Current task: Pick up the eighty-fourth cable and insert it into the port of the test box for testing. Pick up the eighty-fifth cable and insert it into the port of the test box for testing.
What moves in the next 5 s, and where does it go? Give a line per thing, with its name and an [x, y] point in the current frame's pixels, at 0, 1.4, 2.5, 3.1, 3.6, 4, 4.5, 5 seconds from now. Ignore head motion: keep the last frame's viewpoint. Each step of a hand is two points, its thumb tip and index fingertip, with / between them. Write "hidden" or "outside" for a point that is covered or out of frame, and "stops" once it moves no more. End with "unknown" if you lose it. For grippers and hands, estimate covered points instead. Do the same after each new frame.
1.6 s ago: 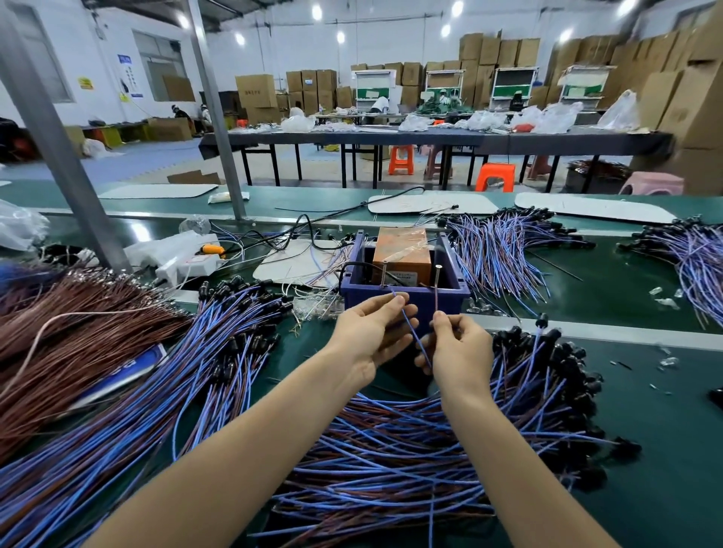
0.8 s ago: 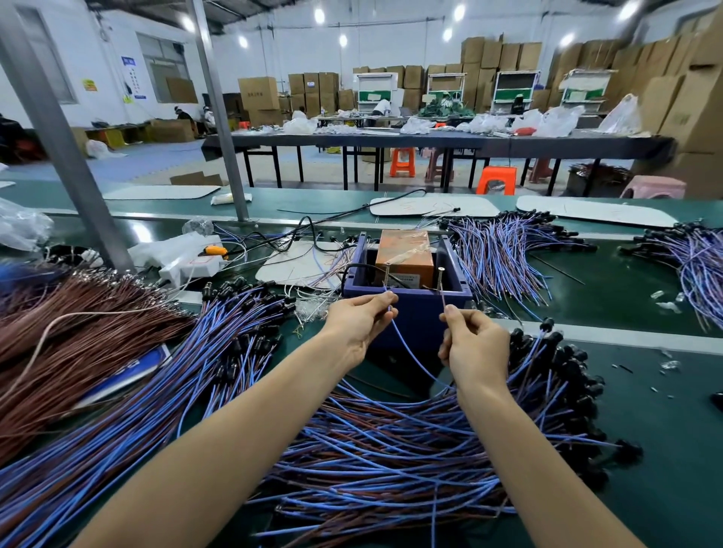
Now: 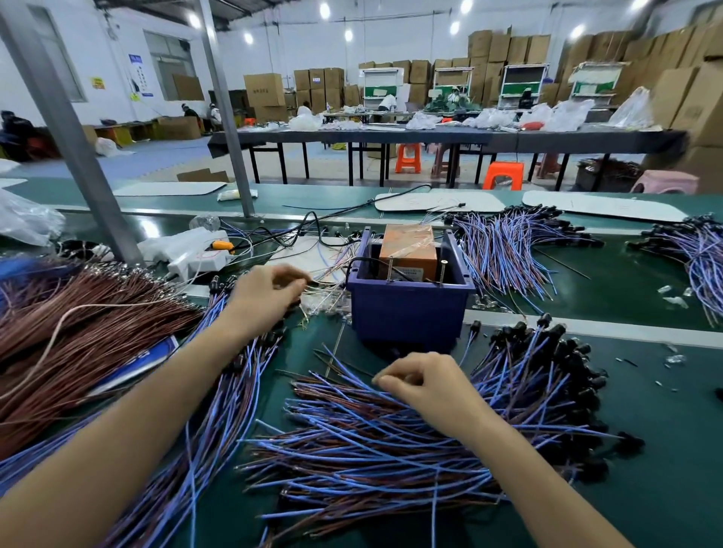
blue and brown cable with black socket: hidden [441, 392] [450, 377] [450, 382] [435, 410] hidden hidden hidden
blue and brown cable with black socket: hidden hidden hidden hidden hidden hidden [316, 415] [437, 382]
left hand: [302, 281]/[310, 281] [351, 376]/[353, 375] [407, 299]/[412, 301] [399, 292]/[409, 295] [272, 345]/[264, 335] [295, 355]/[281, 341] [400, 362]/[400, 368] [349, 372]/[351, 388]
right hand: [378, 374]/[373, 379] [537, 323]/[541, 345] [439, 312]/[427, 325] [455, 317]/[444, 325] [361, 395]/[357, 396] [375, 389]/[368, 397] [410, 327]/[390, 337] [545, 307]/[539, 310]

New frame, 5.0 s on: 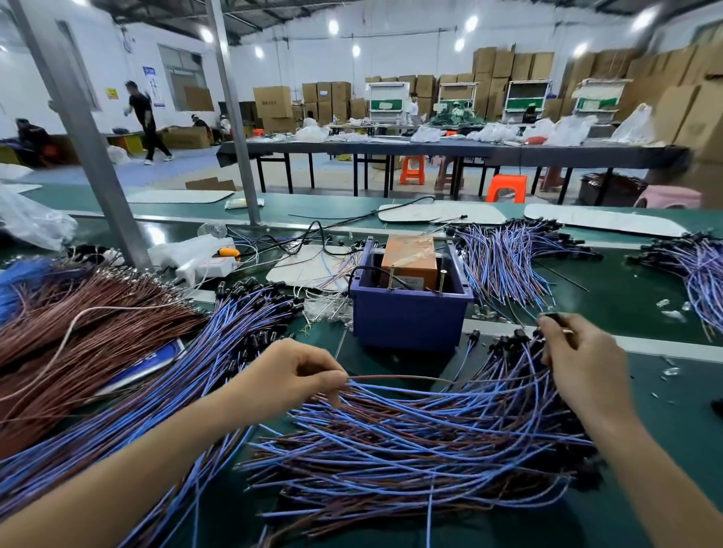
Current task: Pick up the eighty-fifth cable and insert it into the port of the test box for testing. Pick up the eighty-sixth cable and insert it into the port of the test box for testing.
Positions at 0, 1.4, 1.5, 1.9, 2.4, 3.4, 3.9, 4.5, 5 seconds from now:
blue and brown cable with black socket: [435, 388] [453, 387] [452, 386] [459, 382] [462, 382] [461, 386] [447, 399] hidden hidden
left hand: [350, 375]/[352, 390] [402, 306]/[405, 308] [400, 306]/[403, 308] [396, 306]/[398, 308] [391, 308]/[394, 308] [386, 312]/[388, 312] [357, 310]/[368, 306] [275, 356]/[289, 341] [385, 365]/[393, 336]
right hand: [541, 316]/[536, 320] [449, 334]/[442, 344] [452, 334]/[446, 344] [463, 335]/[455, 343] [471, 335]/[463, 344] [460, 333]/[452, 341] [406, 360]/[403, 368] [353, 414]/[349, 401] [396, 327]/[388, 326]

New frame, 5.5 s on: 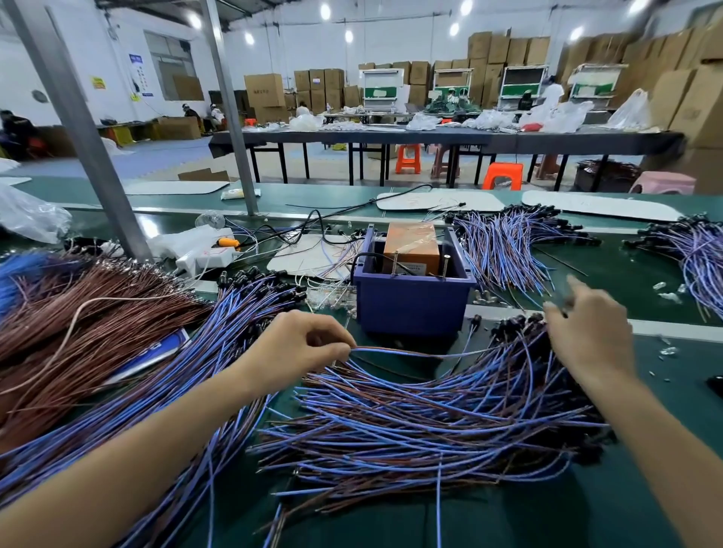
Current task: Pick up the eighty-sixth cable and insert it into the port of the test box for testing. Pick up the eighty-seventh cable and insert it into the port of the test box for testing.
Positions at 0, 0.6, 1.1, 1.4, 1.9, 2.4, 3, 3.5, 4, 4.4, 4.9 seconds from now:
blue and brown cable with black socket: [435, 355] [443, 363] [447, 369] [451, 363] [447, 365] [447, 370] [447, 364] [451, 365] [432, 386] hidden hidden
left hand: [350, 349]/[356, 349] [387, 299]/[384, 293] [390, 293]/[396, 295] [392, 293]/[398, 294] [395, 295]/[400, 295] [398, 301]/[402, 302] [387, 298]/[391, 297] [384, 299]/[390, 297] [351, 293]/[361, 292] [276, 348]/[280, 331] [387, 354]/[389, 346]
right hand: [546, 302]/[569, 282] [404, 319]/[400, 331] [434, 317]/[422, 324] [439, 316]/[427, 323] [432, 320]/[421, 328] [430, 323]/[420, 330] [446, 318]/[430, 325] [455, 321]/[440, 323] [392, 361]/[389, 366] [363, 380]/[359, 357] [398, 318]/[380, 328]

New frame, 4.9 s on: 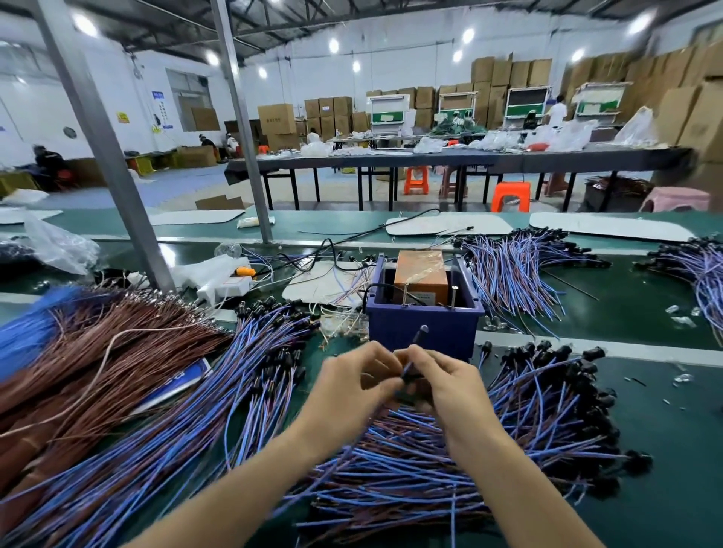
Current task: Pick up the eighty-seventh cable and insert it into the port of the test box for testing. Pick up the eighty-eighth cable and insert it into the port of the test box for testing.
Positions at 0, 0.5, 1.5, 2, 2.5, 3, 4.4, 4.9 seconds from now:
blue and brown cable with black socket: [333, 424] [457, 396] [447, 386] [455, 394] [453, 391] [456, 391] hidden hidden
blue and brown cable with black socket: hidden hidden hidden hidden hidden hidden [362, 386] [466, 360]
left hand: [399, 384]/[401, 377] [333, 396]/[334, 397] [426, 320]/[429, 314] [415, 317]/[411, 311] [411, 319]/[410, 315] [410, 319]/[408, 317] [415, 333]/[425, 309] [381, 360]/[379, 368]
right hand: [409, 348]/[392, 358] [581, 364]/[580, 350] [426, 338]/[425, 330] [439, 361]/[435, 327] [441, 366]/[432, 329] [448, 365]/[443, 328] [440, 346]/[421, 321] unknown

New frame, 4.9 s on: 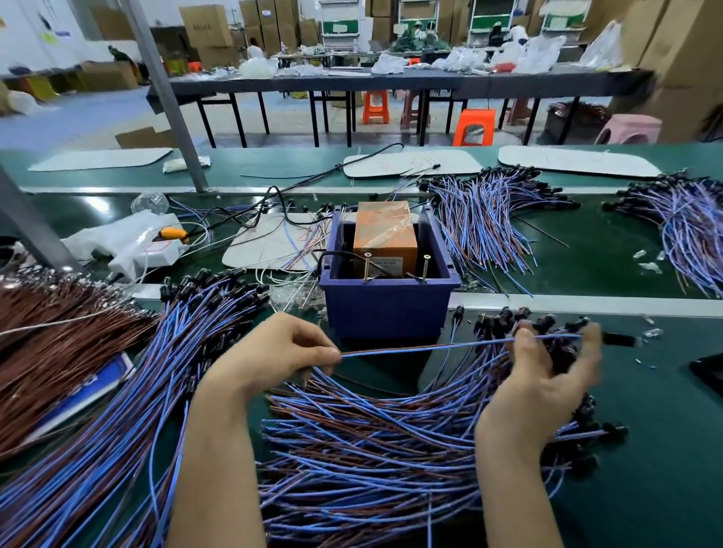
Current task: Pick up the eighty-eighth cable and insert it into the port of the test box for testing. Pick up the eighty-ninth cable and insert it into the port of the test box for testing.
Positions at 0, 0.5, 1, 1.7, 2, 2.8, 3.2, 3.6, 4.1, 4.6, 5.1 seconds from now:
blue and brown cable with black socket: [441, 348] [433, 368] [432, 378] [431, 376] [435, 371] [432, 375] [433, 375] [433, 376] [434, 379] [432, 378] [435, 416]
left hand: [340, 354]/[339, 365] [322, 296]/[326, 290] [385, 296]/[387, 287] [364, 294]/[358, 287] [373, 296]/[372, 291] [378, 303]/[380, 293] [381, 300]/[382, 291] [381, 300]/[383, 290] [378, 301]/[381, 292] [377, 302]/[381, 294] [238, 357]/[253, 333]

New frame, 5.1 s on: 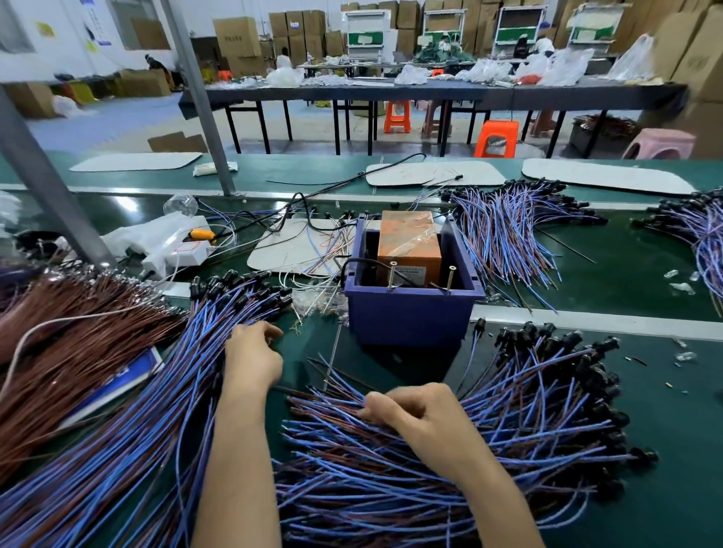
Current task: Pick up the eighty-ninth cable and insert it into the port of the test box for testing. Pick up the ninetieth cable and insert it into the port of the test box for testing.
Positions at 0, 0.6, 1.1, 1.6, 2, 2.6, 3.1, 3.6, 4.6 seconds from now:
blue and brown cable with black socket: hidden [308, 396] [423, 344] [447, 380] [462, 375] [445, 353] [477, 347] [460, 342] [472, 403]
left hand: [261, 358]/[276, 335] [379, 335]/[390, 314] [412, 342]/[423, 348] [327, 320]/[325, 320] [349, 321]/[363, 314] [294, 249]/[303, 235] [401, 305]/[412, 335] [346, 262]/[359, 245] [409, 318]/[428, 318]
right hand: [366, 394]/[355, 415] [373, 372]/[352, 356] [520, 343]/[533, 327] [547, 368]/[596, 339] [512, 353]/[532, 321] [448, 351]/[437, 354] [483, 331]/[461, 344] [494, 350]/[486, 370] [448, 341]/[444, 312]

